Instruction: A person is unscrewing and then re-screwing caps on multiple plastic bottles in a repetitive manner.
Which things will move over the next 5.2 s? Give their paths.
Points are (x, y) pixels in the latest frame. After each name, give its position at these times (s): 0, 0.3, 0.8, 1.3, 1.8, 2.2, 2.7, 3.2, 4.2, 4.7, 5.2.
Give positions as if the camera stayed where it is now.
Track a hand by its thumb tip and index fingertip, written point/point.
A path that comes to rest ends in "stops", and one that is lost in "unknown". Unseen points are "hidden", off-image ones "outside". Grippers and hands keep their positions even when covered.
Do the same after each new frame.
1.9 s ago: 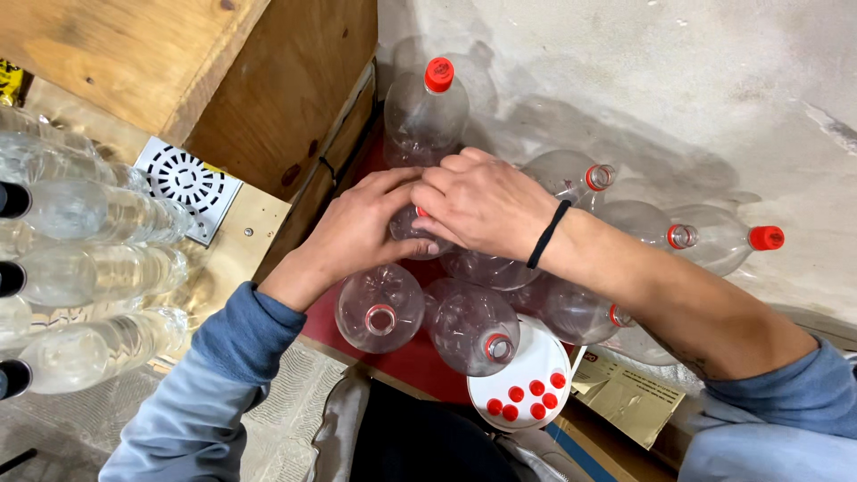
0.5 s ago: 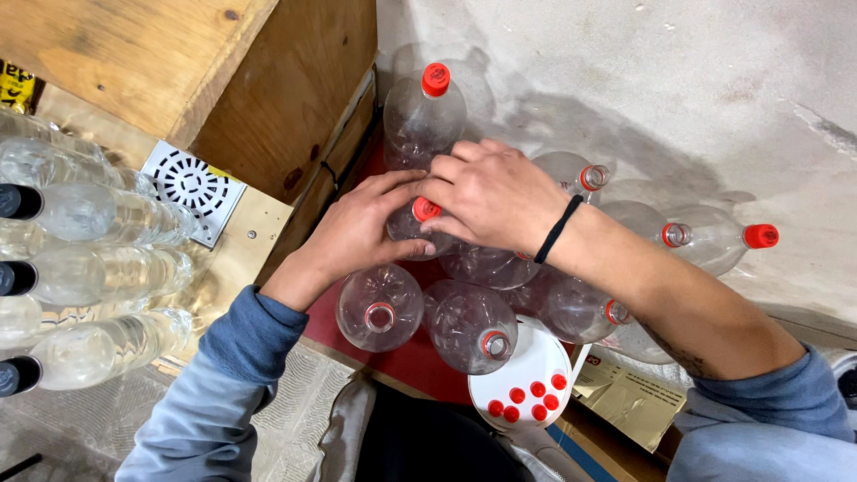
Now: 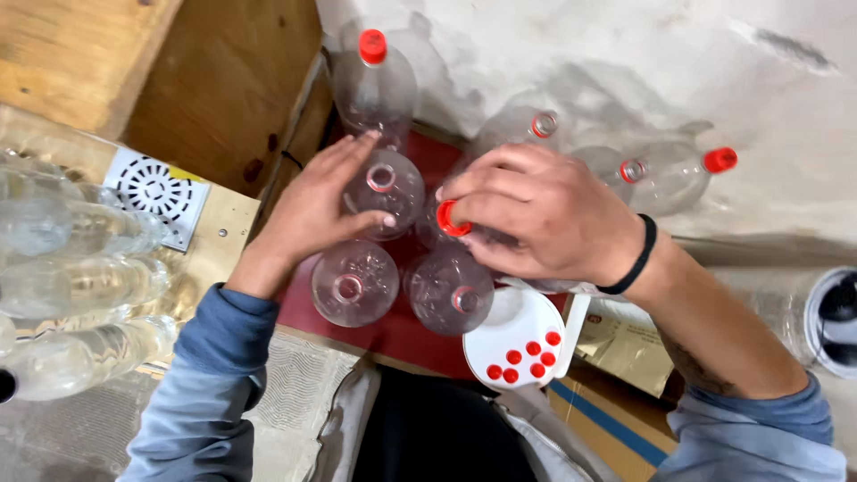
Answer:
red bottle cap: (453, 218) (593, 293) (554, 339) (539, 327) stops
red bottle cap: (372, 46) (372, 46) (372, 46) (372, 46) (372, 46) (372, 46) (372, 48) (366, 39) (367, 46) (369, 48) (426, 47)
left hand: (392, 226)/(374, 136) (372, 221)/(348, 130) (293, 298)/(262, 319) (444, 480)/(401, 400) (428, 375)/(390, 303) (369, 163)/(343, 96) (394, 101)/(361, 30) (389, 107)/(369, 50) (391, 105)/(370, 52) (391, 105)/(371, 50) (391, 104)/(359, 23)
right hand: (465, 226)/(452, 217) (591, 304)/(599, 308) (558, 347)/(554, 343) (545, 342)/(540, 337) (611, 377)/(605, 367) (542, 248)/(541, 230) (365, 72)/(374, 26) (366, 65)/(371, 67) (386, 65)/(348, 40) (371, 72)/(365, 42) (429, 69)/(439, 54)

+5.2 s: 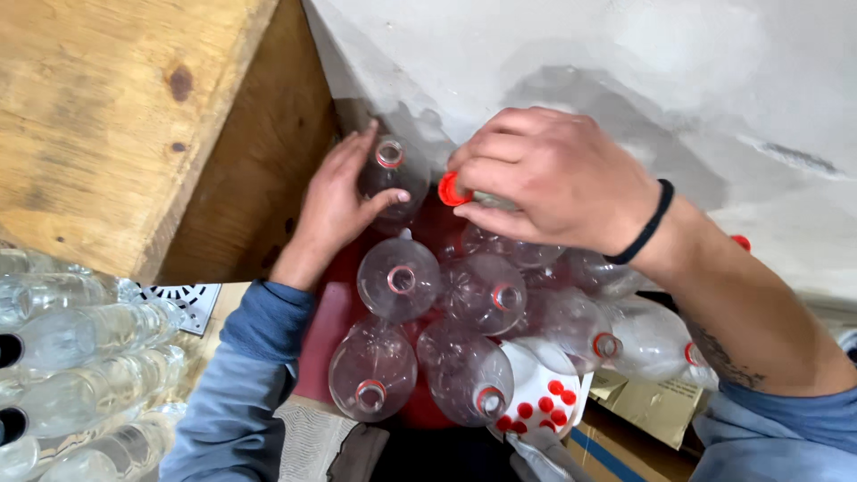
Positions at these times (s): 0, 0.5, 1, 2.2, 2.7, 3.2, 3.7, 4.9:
red bottle cap: (453, 189) (665, 391) (552, 408) (534, 392) stops
red bottle cap: (741, 242) (741, 242) (741, 242) (741, 242) (731, 243) (713, 247) (735, 250) (737, 250)
left hand: (407, 198)/(375, 124) (365, 298)/(336, 218) outside (724, 360)/(736, 290) (678, 276)/(695, 227) (673, 273)/(687, 242) (680, 271)/(691, 240) (672, 276)/(685, 241)
right hand: (454, 202)/(464, 187) (653, 387)/(645, 372) (546, 413)/(541, 396) (785, 411)/(788, 382) (703, 255)/(724, 223) (699, 253)/(709, 242) (717, 268)/(728, 237) (715, 265)/(724, 239)

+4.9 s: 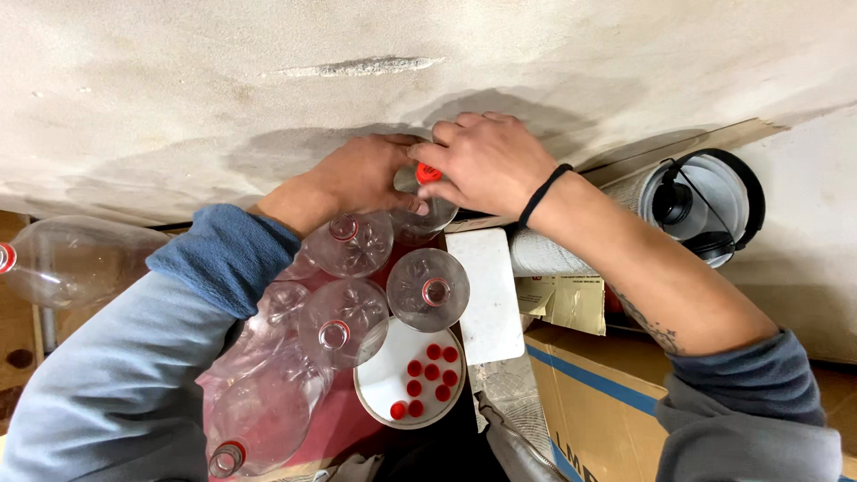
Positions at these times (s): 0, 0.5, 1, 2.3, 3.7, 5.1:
red bottle cap: (427, 171) (494, 251) (462, 392) (389, 394) hidden hidden
left hand: (429, 213)/(433, 170) (428, 206)/(426, 124) unknown
right hand: (428, 192)/(426, 161) (490, 258)/(505, 249) (462, 392)/(453, 373) (444, 420)/(443, 400) outside outside

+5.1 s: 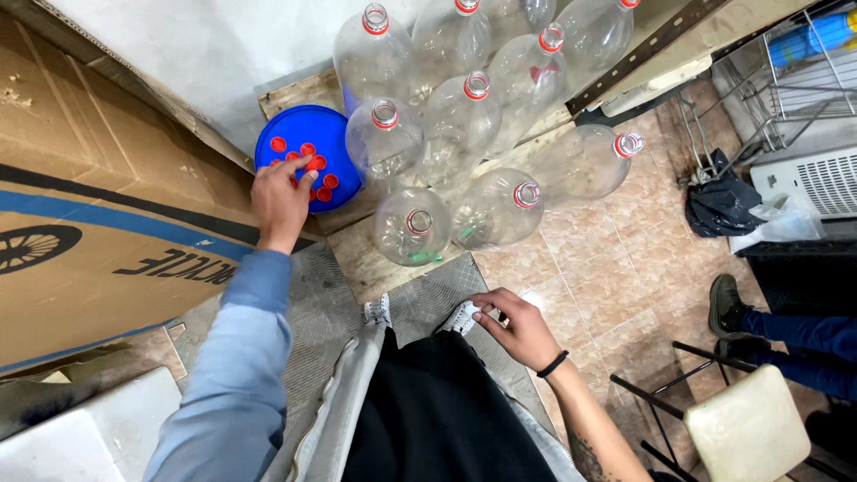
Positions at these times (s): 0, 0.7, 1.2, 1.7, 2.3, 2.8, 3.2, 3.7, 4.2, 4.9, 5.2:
red bottle cap: (316, 163) (436, 235) (423, 232) (419, 224) (417, 217) (414, 225) stops
red bottle cap: (306, 198) (306, 198) (306, 198) (306, 198) (306, 198) (306, 198) (306, 198) (309, 196) (312, 195) (454, 185) (547, 205)
left hand: (312, 171)/(308, 158) (419, 238)/(433, 242) (419, 262)/(398, 200) (415, 251)/(414, 212) (416, 250)/(415, 210) (415, 253)/(411, 219) (417, 254)/(411, 214) (331, 206)/(326, 183) (309, 199)/(312, 184) (453, 207)/(454, 171) (548, 231)/(545, 179)
right hand: (477, 315)/(470, 300) (436, 253)/(423, 219) (431, 231)/(412, 230) (410, 233)/(432, 214) (403, 229)/(445, 208) (407, 241)/(429, 225) (411, 241)/(425, 221) (414, 256)/(411, 202) (472, 244)/(466, 203) (518, 215)/(493, 183) (562, 215)/(547, 192)

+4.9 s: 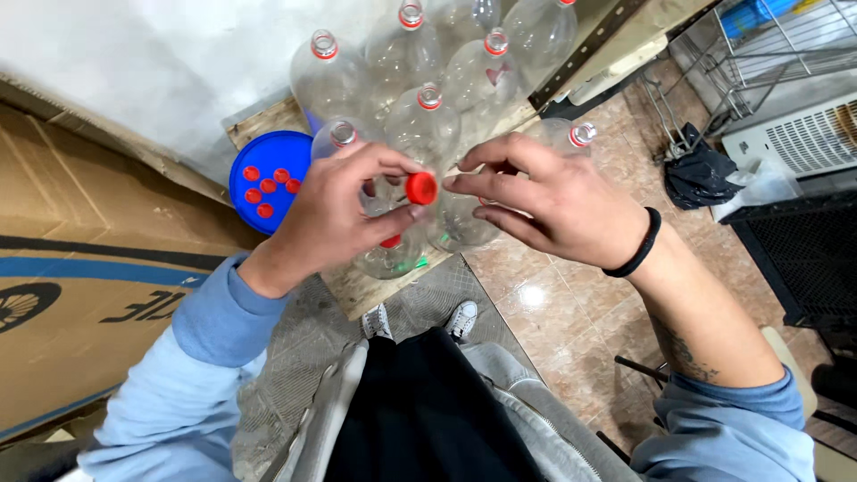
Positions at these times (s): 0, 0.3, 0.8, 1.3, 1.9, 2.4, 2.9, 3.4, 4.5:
red bottle cap: (420, 187) (526, 195) (498, 194) (506, 187) (498, 189) (495, 193) stops
left hand: (422, 208)/(417, 174) (515, 220)/(507, 171) (478, 218)/(478, 193) (479, 216)/(476, 189) (481, 218)/(480, 192) (476, 221)/(473, 193) (475, 220)/(472, 192) (364, 186)/(361, 153) (312, 223)/(300, 211)
right hand: (481, 208)/(454, 181) (526, 203)/(509, 182) (499, 198)/(505, 193) (499, 195)/(494, 182) (497, 203)/(501, 185) (486, 204)/(500, 183) (478, 200)/(501, 177) (520, 229)/(530, 198) (512, 288)/(513, 285)

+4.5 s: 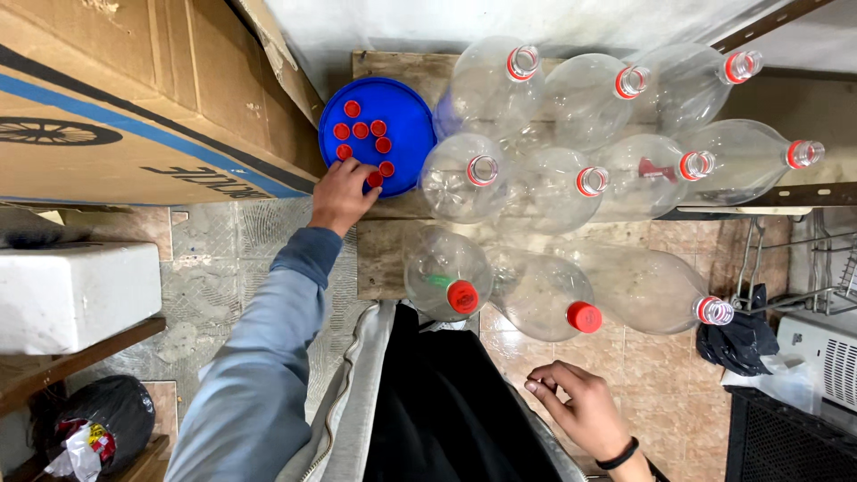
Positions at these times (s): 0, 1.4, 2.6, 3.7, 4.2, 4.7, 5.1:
red bottle cap: (375, 178) hidden (716, 315) (710, 315) stops
left hand: (380, 190)/(375, 171) (666, 326)/(686, 286) (656, 317)/(670, 282) (646, 312)/(653, 278) (712, 349)/(738, 287) (417, 252)/(416, 224) (351, 171)/(334, 150)
right hand: (530, 387)/(532, 384) (753, 332)/(749, 330) (695, 335)/(731, 295) (693, 327)/(714, 305) (707, 337)/(734, 297) (596, 364)/(588, 348) (564, 365)/(560, 356)

